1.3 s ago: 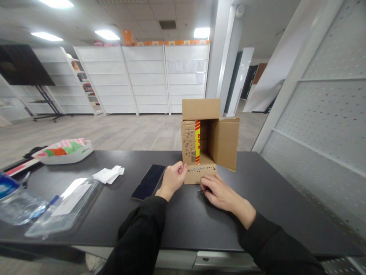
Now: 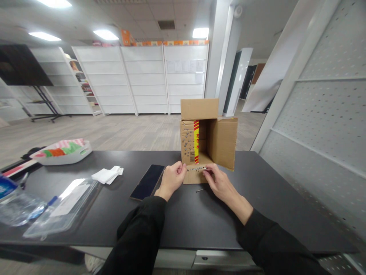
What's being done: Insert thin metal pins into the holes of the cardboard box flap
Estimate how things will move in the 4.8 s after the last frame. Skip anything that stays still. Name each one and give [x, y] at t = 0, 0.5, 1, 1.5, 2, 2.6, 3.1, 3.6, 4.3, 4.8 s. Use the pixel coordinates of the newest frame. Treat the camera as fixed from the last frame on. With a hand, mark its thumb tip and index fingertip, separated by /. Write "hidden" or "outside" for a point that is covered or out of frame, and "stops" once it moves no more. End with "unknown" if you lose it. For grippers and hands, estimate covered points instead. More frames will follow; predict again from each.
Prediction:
right hand: [206, 173]/[204, 170] [206, 169]/[205, 164] [206, 167]/[204, 167] [204, 167]/[202, 168] [203, 169]/[201, 169] [204, 169]/[202, 169] [204, 169]/[202, 169] [205, 168]/[203, 168] [204, 168]/[199, 162] [204, 168]/[202, 168]

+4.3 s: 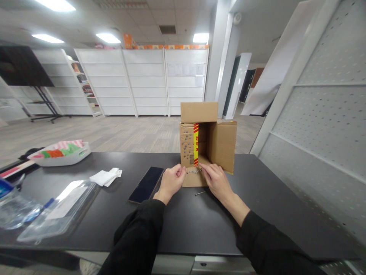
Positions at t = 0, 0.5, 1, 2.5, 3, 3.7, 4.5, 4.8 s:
thin metal pin: [200, 193] [200, 193] [200, 193] [198, 194] [208, 174] [208, 168] [205, 170] [205, 170]
right hand: [204, 171]/[198, 165] [203, 171]/[201, 171] [204, 172]/[202, 173] [203, 195]/[199, 196] [205, 175]/[206, 175] [209, 168]/[209, 167] [207, 171]/[205, 171] [207, 172]/[204, 172]

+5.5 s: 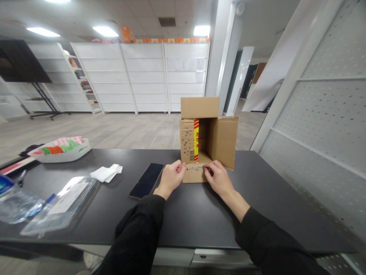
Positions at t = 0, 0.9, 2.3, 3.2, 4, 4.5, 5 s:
thin metal pin: hidden [189, 170] [188, 169] [193, 182] [189, 195] stops
right hand: [206, 168]/[203, 168] [190, 171]/[189, 171] [190, 169]/[190, 169] [196, 183]/[196, 184] [193, 199]/[189, 200] [193, 199]/[189, 201] [193, 194]/[189, 194]

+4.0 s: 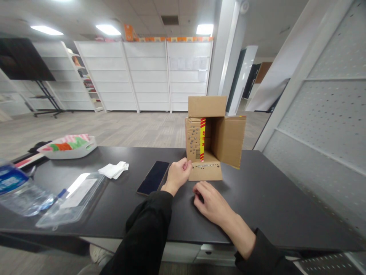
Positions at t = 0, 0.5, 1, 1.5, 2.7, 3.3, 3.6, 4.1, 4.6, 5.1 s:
thin metal pin: hidden hidden hidden [199, 167] [198, 165] [200, 167] [199, 168] [199, 174] [198, 190] [197, 188]
right hand: [199, 196]/[196, 197] [200, 196]/[196, 198] [200, 191]/[196, 191] [201, 169]/[199, 167] [199, 166]/[199, 167] [201, 168]/[199, 168] [201, 168]/[198, 170] [201, 173]/[197, 173] [204, 193]/[198, 194] [202, 195]/[197, 197]

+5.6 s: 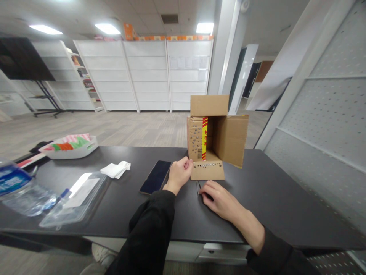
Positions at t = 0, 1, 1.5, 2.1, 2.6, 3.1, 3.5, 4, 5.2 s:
right hand: [205, 195]/[200, 197] [207, 172]/[204, 171] [204, 167]/[203, 165] [204, 166]/[203, 166] [203, 165]/[203, 164] [203, 164]/[203, 165] [203, 165]/[203, 165] stops

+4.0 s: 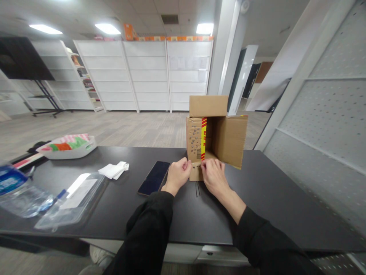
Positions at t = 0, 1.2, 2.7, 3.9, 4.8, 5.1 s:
thin metal pin: [202, 165] [200, 167] [201, 188] stops
right hand: [203, 166]/[202, 166] [203, 168]/[201, 168] [205, 196]/[202, 198] [205, 195]/[203, 197] [205, 168]/[203, 166] [204, 169]/[202, 166]

